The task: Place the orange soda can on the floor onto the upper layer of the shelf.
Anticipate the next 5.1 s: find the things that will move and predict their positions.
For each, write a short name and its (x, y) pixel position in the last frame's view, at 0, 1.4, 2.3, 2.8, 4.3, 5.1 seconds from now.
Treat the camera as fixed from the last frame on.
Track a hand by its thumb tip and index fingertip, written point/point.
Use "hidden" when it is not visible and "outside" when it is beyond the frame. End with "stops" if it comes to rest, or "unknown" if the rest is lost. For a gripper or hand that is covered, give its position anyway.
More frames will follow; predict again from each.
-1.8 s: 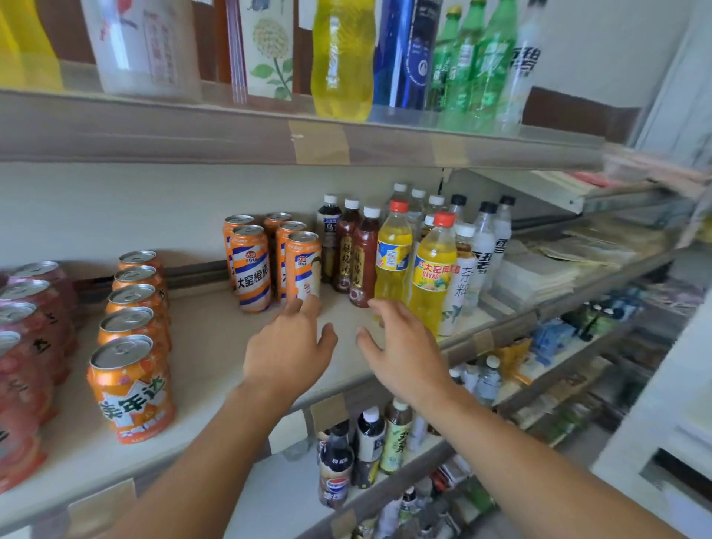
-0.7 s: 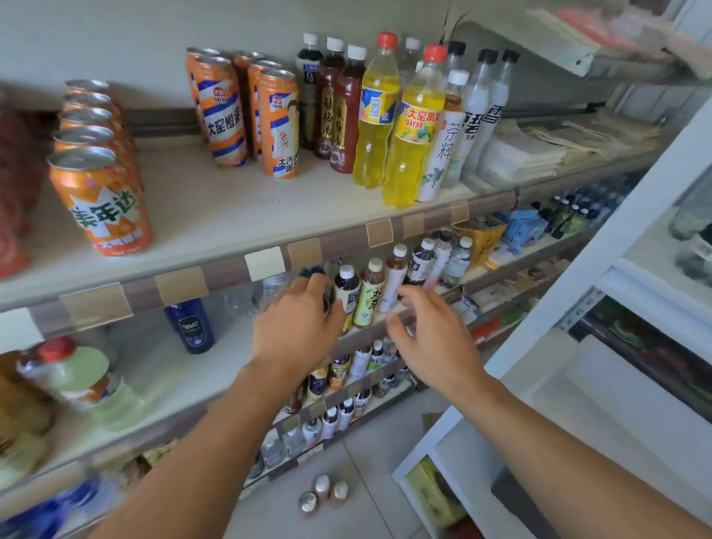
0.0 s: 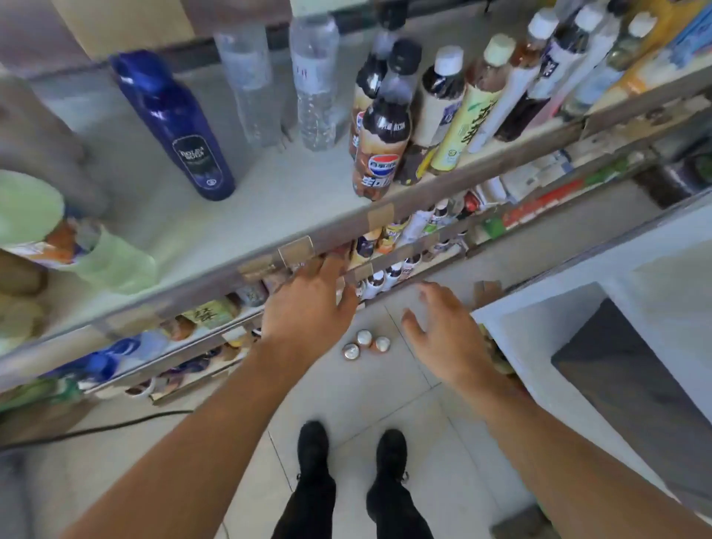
tall orange soda can with blue stripes: (380, 346) (385, 351) (468, 285) (699, 102) outside outside
left hand: (349, 280)/(343, 260) (353, 354)/(350, 347) (475, 312)/(457, 266) outside outside outside
right hand: (406, 313)/(417, 289) (386, 359)/(391, 341) (473, 302)/(479, 257) outside outside outside

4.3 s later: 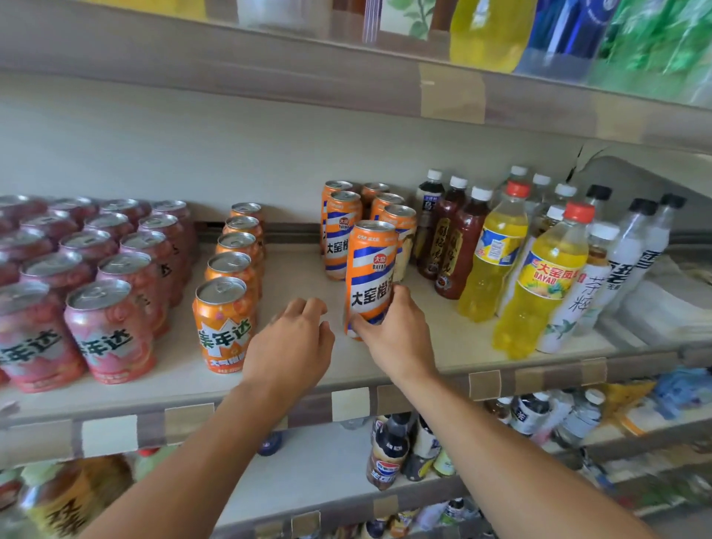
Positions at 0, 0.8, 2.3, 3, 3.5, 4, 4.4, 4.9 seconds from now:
tall orange soda can with blue stripes: (370, 278) (352, 261) (347, 256) stops
left hand: (325, 316)/(323, 300) (328, 299)/(325, 289) (334, 297)/(325, 284) (344, 296)/(336, 284) (371, 324)/(365, 305) (429, 431)/(425, 415) (402, 515)/(400, 495) outside
right hand: (347, 313)/(380, 287) (333, 299)/(368, 273) (382, 285)/(408, 284) (385, 288)/(407, 279) (422, 329)/(441, 301) (477, 432)/(485, 409) outside/(449, 530) outside

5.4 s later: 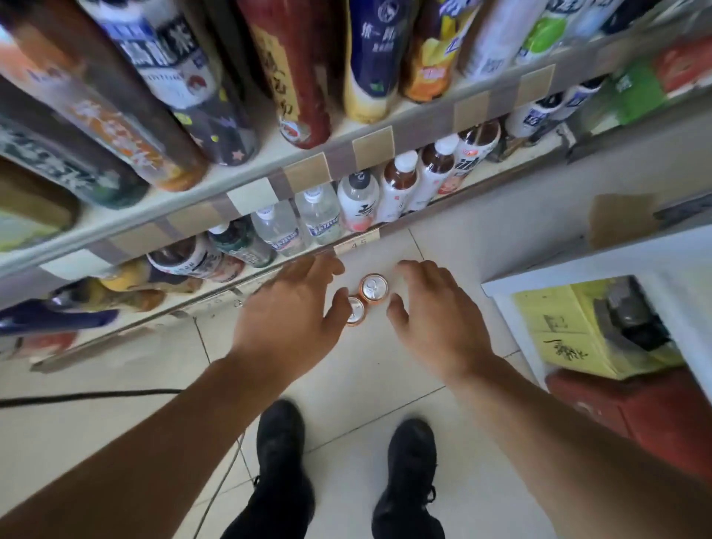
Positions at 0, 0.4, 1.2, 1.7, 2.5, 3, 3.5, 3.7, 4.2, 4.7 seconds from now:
tall orange soda can with blue stripes: (374, 289) (374, 289) (402, 285) hidden hidden hidden hidden hidden hidden hidden
right hand: (392, 299)/(399, 272) (382, 305)/(368, 265) (408, 303)/(403, 253) unknown

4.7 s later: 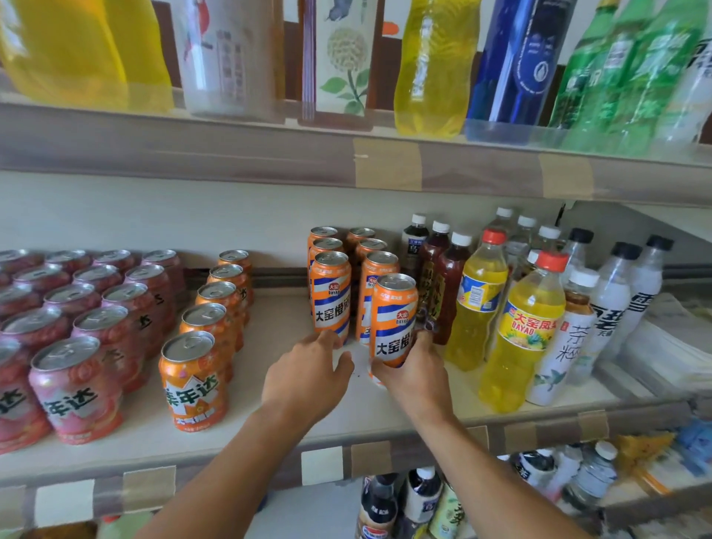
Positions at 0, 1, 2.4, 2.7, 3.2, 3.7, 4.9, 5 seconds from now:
left hand: (348, 346)/(339, 332) (348, 336)/(340, 328) outside outside outside outside outside outside
right hand: (368, 359)/(404, 337) (366, 353)/(397, 326) outside outside outside outside outside outside

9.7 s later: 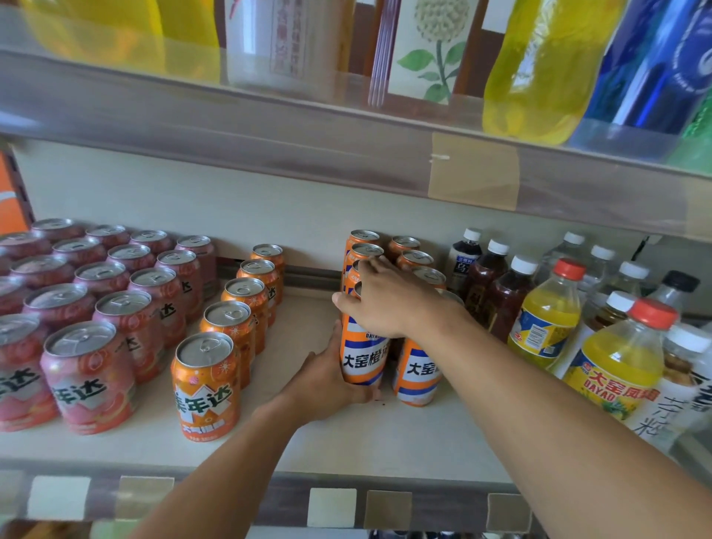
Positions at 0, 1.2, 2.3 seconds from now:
tall orange soda can with blue stripes: (421, 361) (429, 350) (433, 352)
left hand: (379, 395)/(360, 327) (436, 403)/(393, 347) (423, 380)/(412, 377)
right hand: (335, 291)/(363, 263) (417, 279)/(421, 256) (428, 275)/(431, 283)

